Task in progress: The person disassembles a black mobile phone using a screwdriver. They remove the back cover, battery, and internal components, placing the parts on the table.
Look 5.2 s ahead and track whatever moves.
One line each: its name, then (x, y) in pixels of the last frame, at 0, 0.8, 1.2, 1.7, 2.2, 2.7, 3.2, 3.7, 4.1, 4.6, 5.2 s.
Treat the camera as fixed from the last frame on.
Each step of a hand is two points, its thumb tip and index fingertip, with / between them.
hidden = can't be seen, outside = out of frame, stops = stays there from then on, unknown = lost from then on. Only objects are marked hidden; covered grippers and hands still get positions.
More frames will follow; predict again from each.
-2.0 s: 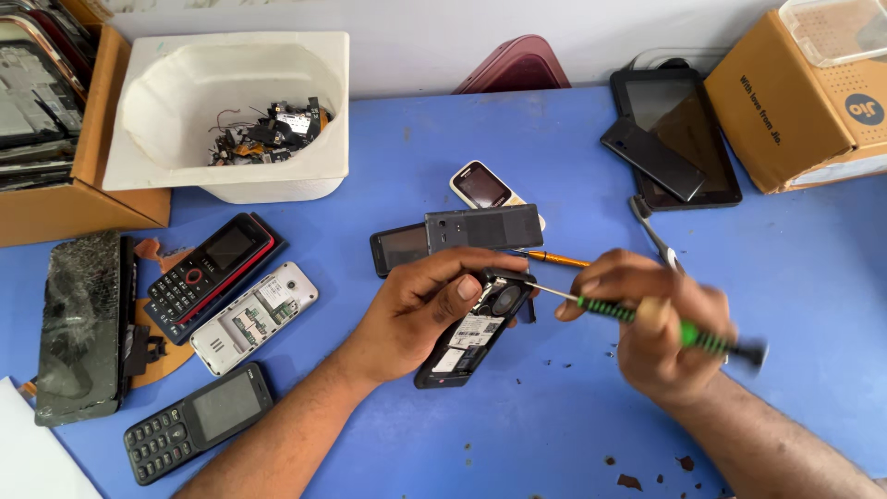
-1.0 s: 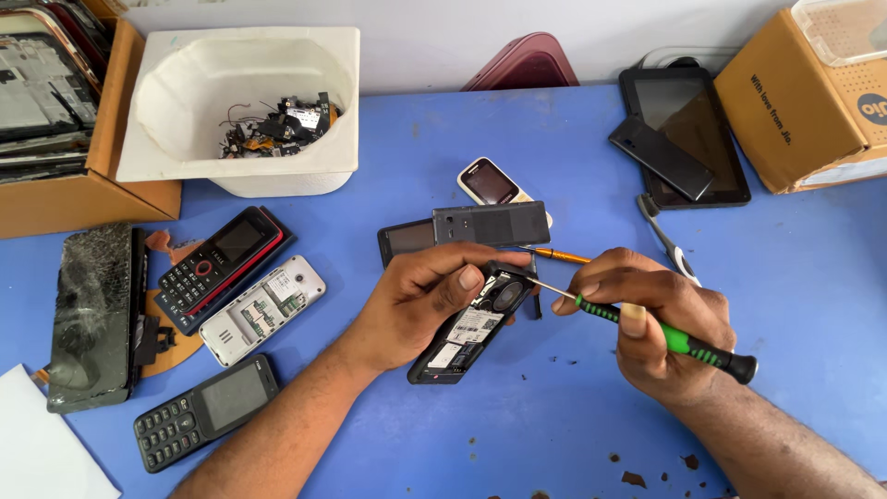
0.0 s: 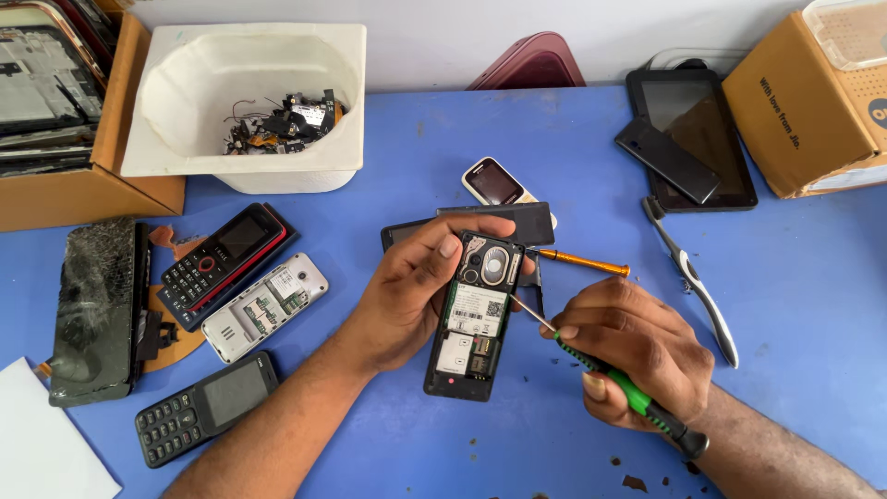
black phone with exposed internals: (474, 317) (501, 314) (494, 316) (481, 330) (472, 333) (464, 332) (475, 302) (478, 280) (479, 272) (479, 282) (415, 272)
green and black screwdriver: (613, 377) (586, 366) (577, 382) (592, 403) (577, 408) (591, 408) (612, 305) (604, 281) (600, 291) (595, 297) (594, 267)
left hand: (453, 238)/(507, 228) (449, 237)/(502, 213) (438, 239)/(506, 208) (437, 275)/(515, 228) (422, 302)/(487, 234) (412, 287)/(492, 235) (419, 248)/(489, 205) (407, 245)/(471, 184) (414, 242)/(479, 188) (434, 254)/(477, 184) (394, 202)/(429, 185)
right hand: (580, 351)/(578, 328) (536, 338)/(550, 319) (527, 348)/(535, 331) (549, 388)/(541, 350) (528, 377)/(531, 363) (548, 397)/(559, 375) (565, 291)/(572, 262) (546, 304)/(553, 255) (540, 301)/(548, 270) (544, 288)/(546, 271) (537, 273)/(543, 248)

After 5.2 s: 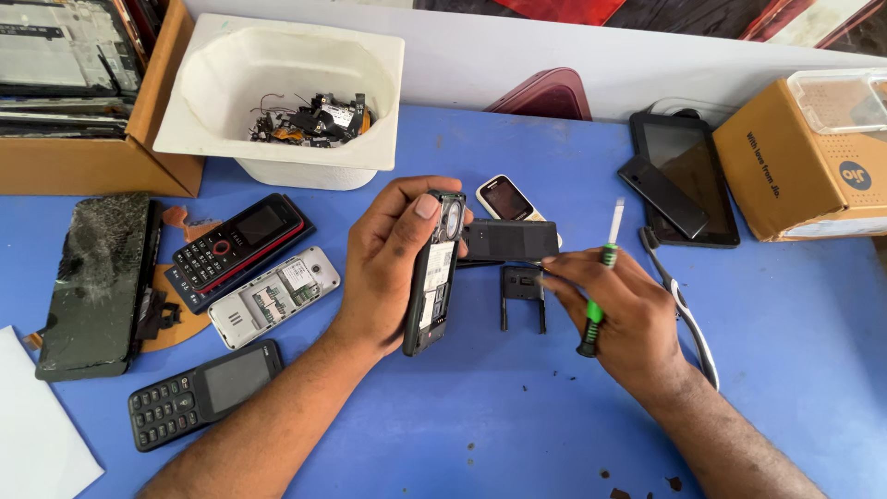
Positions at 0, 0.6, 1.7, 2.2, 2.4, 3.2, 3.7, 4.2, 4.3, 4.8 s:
black phone with exposed internals: (437, 273) (434, 275) (432, 274) (427, 277) (256, 294) (281, 326) (427, 300) (420, 299) (420, 300) (428, 305)
green and black screwdriver: (601, 284) (569, 298) (603, 258) (564, 230) (400, 240) (434, 265) (533, 348) (541, 360) (537, 355) (538, 368)
black plastic cover piece with two prongs: (523, 287) (511, 289) (508, 268) (495, 237) (492, 240) (477, 256) (464, 270) stops
left hand: (427, 203)/(456, 192) (429, 204)/(455, 199) (435, 204)/(452, 197) (419, 218)/(436, 205) (240, 237)/(282, 211) (218, 274)/(277, 244) (400, 241)/(461, 226) (383, 235)/(448, 223) (383, 235)/(448, 223) (395, 239)/(447, 220)
right hand: (546, 286)/(555, 262) (530, 313)/(523, 285) (542, 268)/(554, 253) (540, 235)/(528, 224) (382, 277)/(371, 278) (420, 270)/(393, 236) (492, 332)/(486, 320) (512, 355)/(506, 312) (503, 338)/(507, 311) (463, 376)/(485, 343)

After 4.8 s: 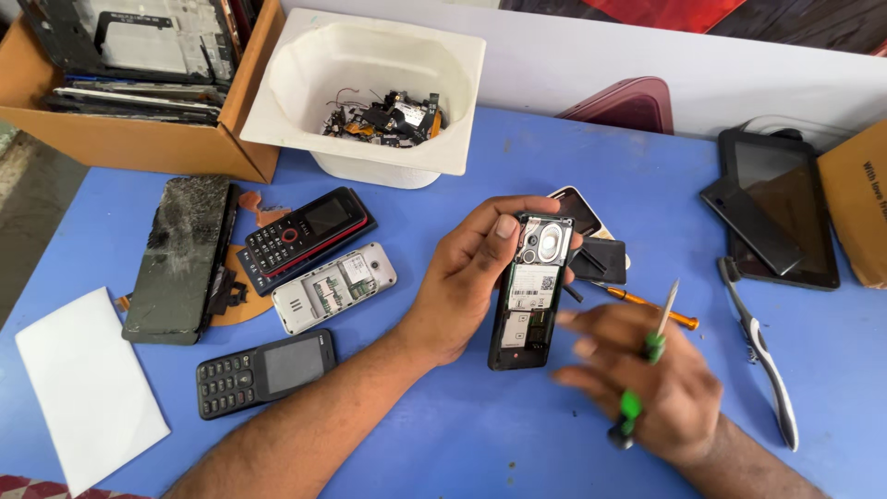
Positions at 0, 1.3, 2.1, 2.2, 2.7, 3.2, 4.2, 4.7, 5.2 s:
black phone with exposed internals: (531, 291) (540, 302) (530, 293) (532, 297) (541, 304) (550, 305) (567, 329) stops
green and black screwdriver: (646, 370) (620, 380) (616, 433) (617, 431) (642, 418) (651, 396) (665, 363) stops
left hand: (508, 220)/(557, 208) (519, 235)/(563, 221) (496, 230)/(579, 215) (499, 238)/(586, 221) (525, 260)/(594, 242) (555, 267)/(607, 252) (580, 294)/(621, 289) (574, 284)/(615, 275) (576, 288)/(615, 281)
right hand: (556, 368)/(591, 336) (549, 390)/(571, 356) (598, 436)/(573, 383) (607, 433)/(575, 383) (623, 407)/(613, 372) (602, 380)/(629, 357) (670, 350)/(635, 359) (654, 363)/(631, 355) (663, 361)/(629, 356)

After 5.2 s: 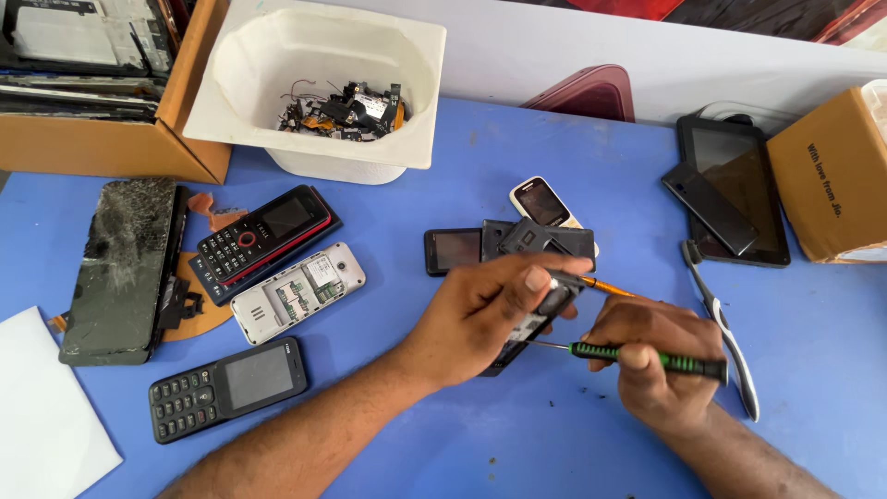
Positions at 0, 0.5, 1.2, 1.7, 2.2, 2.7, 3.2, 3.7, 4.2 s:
black phone with exposed internals: (534, 320) (529, 320) (494, 298) (495, 302) (499, 309) (508, 322) stops
green and black screwdriver: (632, 356) (611, 343) (608, 364) (586, 367) (575, 379) (585, 379) (590, 362) (557, 383) (548, 385)
left hand: (543, 280)/(581, 271) (534, 275)/(580, 269) (476, 210)/(546, 222) (467, 212)/(539, 226) (470, 216)/(533, 220) (486, 229)/(538, 237) (496, 234)/(536, 244) (495, 236)/(535, 244) (475, 233)/(531, 236)
right hand: (632, 349)/(598, 345) (629, 326)/(586, 339) (565, 385)/(599, 331) (535, 364)/(565, 324) (528, 369)/(547, 330) (536, 388)/(560, 333) (545, 355)/(557, 327) (518, 361)/(527, 343) (501, 411)/(519, 348)

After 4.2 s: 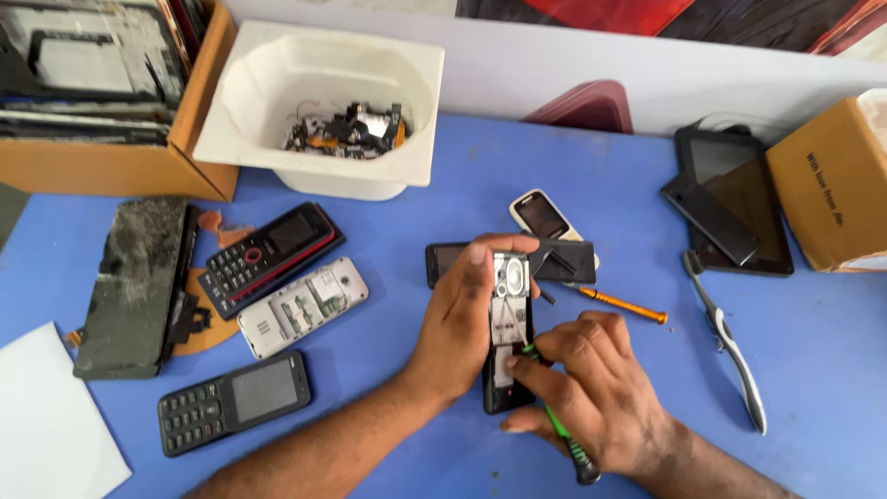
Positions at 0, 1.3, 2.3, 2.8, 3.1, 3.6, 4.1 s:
black phone with exposed internals: (509, 331) (514, 342) (514, 340) (513, 340) (515, 340) (513, 339) (517, 353)
green and black screwdriver: (550, 398) (559, 402) (564, 404) (550, 407) (583, 400) (612, 399) (650, 377)
left hand: (476, 248)/(532, 250) (474, 263)/(537, 259) (474, 265)/(540, 261) (473, 265)/(538, 258) (485, 255)/(544, 260) (482, 244)/(550, 254) (509, 267)/(559, 278)
right hand: (504, 424)/(521, 361) (519, 383)/(526, 372) (531, 378)/(531, 367) (520, 385)/(524, 372) (552, 373)/(564, 356) (582, 358)/(587, 353) (624, 339)/(608, 340)

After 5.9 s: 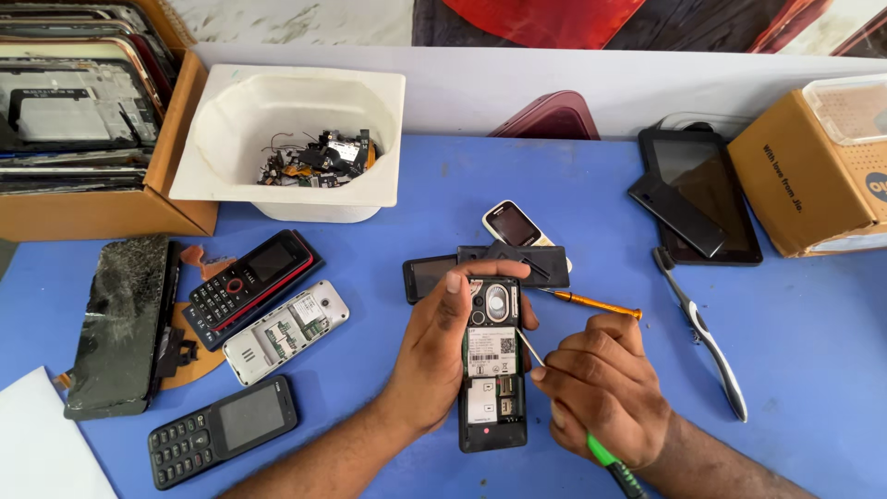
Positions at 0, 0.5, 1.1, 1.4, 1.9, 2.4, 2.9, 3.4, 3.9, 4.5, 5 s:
black phone with exposed internals: (492, 362) (489, 355) (485, 352) (494, 341) (496, 344) (496, 341) (503, 345) (509, 350) (505, 354) (518, 353) (514, 350)
green and black screwdriver: (582, 424) (561, 424) (564, 424) (636, 390) (620, 370) (672, 337) (647, 348) (637, 381) (653, 313) (659, 317) (636, 389)
left hand: (448, 273)/(521, 275) (441, 266)/(510, 266) (443, 265)/(515, 264) (462, 276)/(531, 272) (473, 278)/(536, 273) (461, 280)/(534, 276) (476, 296)/(541, 284) (488, 324)/(542, 302) (488, 313)/(542, 307) (507, 327)/(544, 310) (493, 329)/(544, 306)
right hand: (553, 378)/(549, 372) (519, 375)/(532, 371) (533, 375)/(538, 368) (628, 380)/(598, 349) (593, 335)/(625, 324) (626, 337)/(624, 302) (583, 341)/(603, 310) (564, 359)/(597, 329) (605, 319)/(599, 305) (607, 311)/(605, 307) (563, 359)/(595, 330)

